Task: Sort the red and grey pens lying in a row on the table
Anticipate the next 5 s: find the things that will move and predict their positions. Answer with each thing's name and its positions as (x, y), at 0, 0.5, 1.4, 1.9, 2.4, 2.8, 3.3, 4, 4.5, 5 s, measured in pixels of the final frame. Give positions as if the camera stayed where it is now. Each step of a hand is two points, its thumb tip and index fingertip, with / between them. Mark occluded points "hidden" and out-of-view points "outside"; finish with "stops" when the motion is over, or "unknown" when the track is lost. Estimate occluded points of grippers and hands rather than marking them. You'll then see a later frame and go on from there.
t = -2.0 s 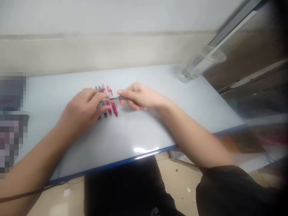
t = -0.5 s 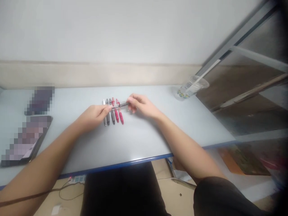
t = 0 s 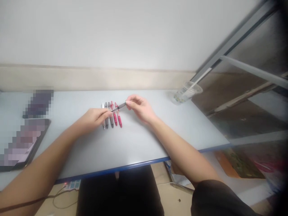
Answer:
grey pen: (114, 110) (114, 109) (119, 107) (114, 108) (114, 110) (115, 112) (115, 113) (116, 115) (119, 118) (116, 112)
left hand: (111, 113)/(108, 122) (111, 112)/(108, 123) (113, 115)/(112, 121) (110, 112)/(112, 114) (110, 112)/(111, 114) (112, 115)/(113, 116) (112, 115)/(112, 117) (113, 117)/(112, 120) (115, 121)/(114, 122) (111, 112)/(112, 107)
right hand: (125, 103)/(127, 103) (128, 102)/(128, 95) (135, 95)/(139, 89) (126, 102)/(127, 102) (121, 111)/(124, 112) (121, 112)/(127, 119) (119, 117)/(121, 112) (120, 116)/(125, 121) (120, 123)/(126, 123) (118, 117)/(122, 125)

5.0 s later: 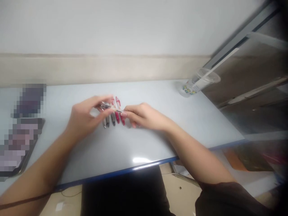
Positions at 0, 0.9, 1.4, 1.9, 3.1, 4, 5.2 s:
grey pen: (118, 110) (138, 109) (142, 108) (136, 111) (136, 111) (130, 106) (129, 108)
red pen: (120, 110) (120, 110) (120, 111) (102, 108) (115, 116) (113, 116) (115, 105)
left hand: (112, 109)/(113, 103) (119, 110)/(114, 115) (120, 108)/(116, 112) (104, 103)/(101, 103) (117, 109)/(111, 94) (113, 105)/(109, 95) (108, 103)/(102, 117)
right hand: (120, 114)/(125, 123) (127, 99)/(127, 90) (126, 95)/(129, 90) (120, 93)/(123, 92) (120, 93)/(124, 93) (121, 97)/(124, 93) (122, 104)/(131, 110)

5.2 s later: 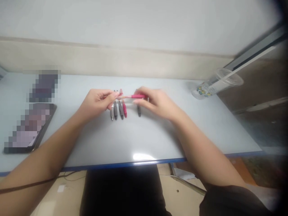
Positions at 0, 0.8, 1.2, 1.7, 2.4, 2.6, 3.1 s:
left hand: (118, 95)/(111, 108) (117, 92)/(118, 97) (122, 101)/(119, 108) (122, 100)/(110, 118) (120, 98)/(116, 112) (121, 97)/(116, 113) (118, 98)/(111, 111)
right hand: (133, 98)/(140, 105) (134, 90)/(144, 104) (138, 91)/(146, 89) (145, 89)/(151, 82) (142, 86)/(147, 87) (144, 84)/(150, 79) (147, 80)/(147, 84)

